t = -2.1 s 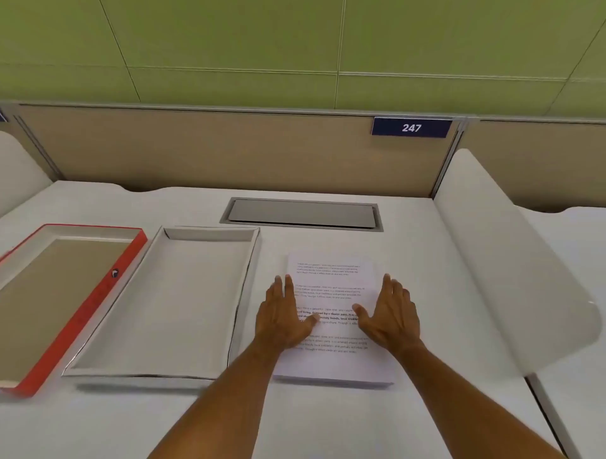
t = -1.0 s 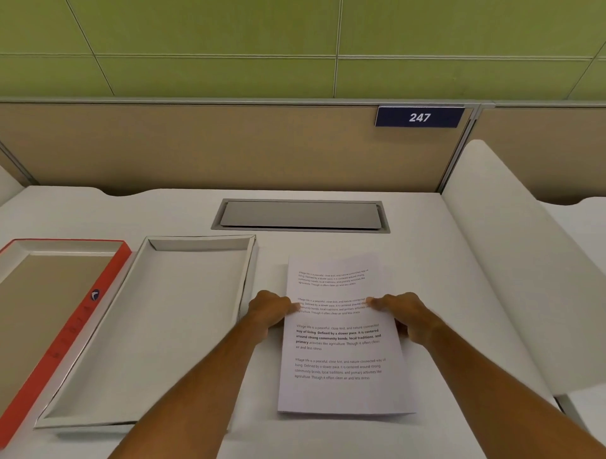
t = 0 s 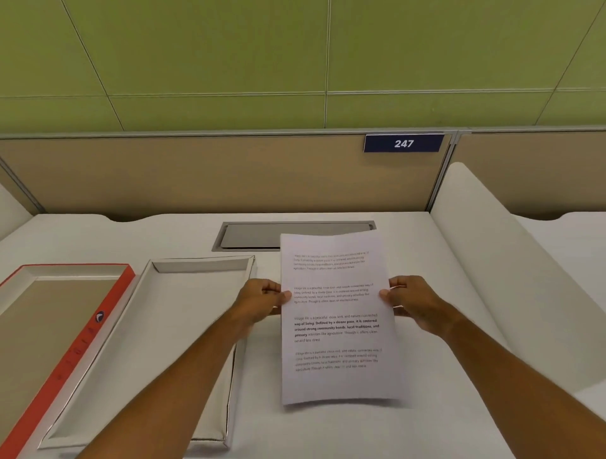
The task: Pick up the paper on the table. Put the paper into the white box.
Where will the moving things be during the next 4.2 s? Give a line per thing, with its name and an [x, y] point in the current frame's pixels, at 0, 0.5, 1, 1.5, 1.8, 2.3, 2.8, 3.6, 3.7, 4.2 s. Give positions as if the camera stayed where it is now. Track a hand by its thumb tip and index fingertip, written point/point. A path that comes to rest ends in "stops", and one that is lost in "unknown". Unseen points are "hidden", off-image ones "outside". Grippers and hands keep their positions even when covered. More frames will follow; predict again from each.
stack of printed white paper: [337, 314] [336, 284] [337, 286] [340, 288] [338, 288] [338, 290] [333, 295] [201, 307] [182, 315] [171, 335]
left hand: [288, 294]/[284, 294] [282, 278]/[275, 267] [283, 272]/[274, 262] [286, 276]/[278, 265] [284, 278]/[277, 265] [284, 283]/[277, 274] [270, 281]/[267, 273] [147, 281]/[143, 284] [135, 289]/[132, 292] [135, 311]/[126, 308]
right hand: [381, 291]/[378, 290] [389, 279]/[387, 270] [390, 275]/[391, 267] [389, 276]/[392, 266] [389, 282]/[390, 271] [388, 292]/[389, 286] [387, 281]/[385, 278] [257, 278]/[261, 288] [237, 287]/[245, 295] [221, 310]/[228, 312]

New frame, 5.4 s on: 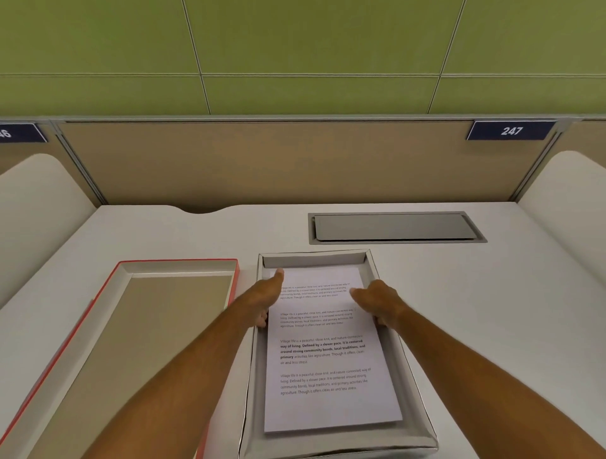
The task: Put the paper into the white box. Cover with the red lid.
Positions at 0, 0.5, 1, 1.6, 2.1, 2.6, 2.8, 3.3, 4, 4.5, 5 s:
left hand: [281, 269]/[270, 288] [269, 251]/[267, 287] [307, 346]/[283, 311] [295, 426]/[286, 340] [310, 425]/[282, 339] [289, 301]/[298, 323] [272, 292]/[289, 313] [263, 289]/[275, 326] [299, 342]/[260, 299] [281, 384]/[229, 328] [235, 399]/[197, 345]
right hand: [353, 287]/[363, 294] [357, 259]/[362, 276] [341, 345]/[354, 313] [369, 425]/[356, 339] [364, 424]/[361, 335] [346, 324]/[348, 336] [352, 312]/[350, 328] [371, 294]/[358, 310] [319, 343]/[348, 293] [283, 420]/[314, 315] [235, 426]/[281, 324]

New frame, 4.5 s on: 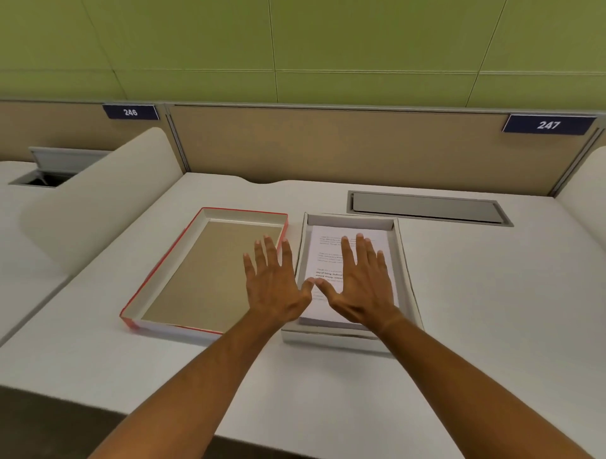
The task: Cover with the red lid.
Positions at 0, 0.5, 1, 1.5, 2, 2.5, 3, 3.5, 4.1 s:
red box lid: [218, 268] [218, 268] [216, 270] [222, 236] [233, 219] [285, 237] [347, 257] [355, 271] [353, 275]
left hand: [316, 275]/[285, 235] [283, 287]/[260, 250] [261, 285]/[262, 284] [223, 197]/[221, 198] [159, 175]/[169, 178] [212, 213]/[218, 224] [286, 246]/[284, 256] [299, 259]/[295, 267] [295, 260]/[293, 262]
right hand: [317, 279]/[344, 236] [287, 282]/[320, 240] [278, 276]/[311, 241] [272, 246]/[297, 228] [280, 243]/[265, 246] [342, 239]/[333, 247] [407, 250]/[400, 256] [411, 264]/[407, 272] [406, 266]/[410, 272]

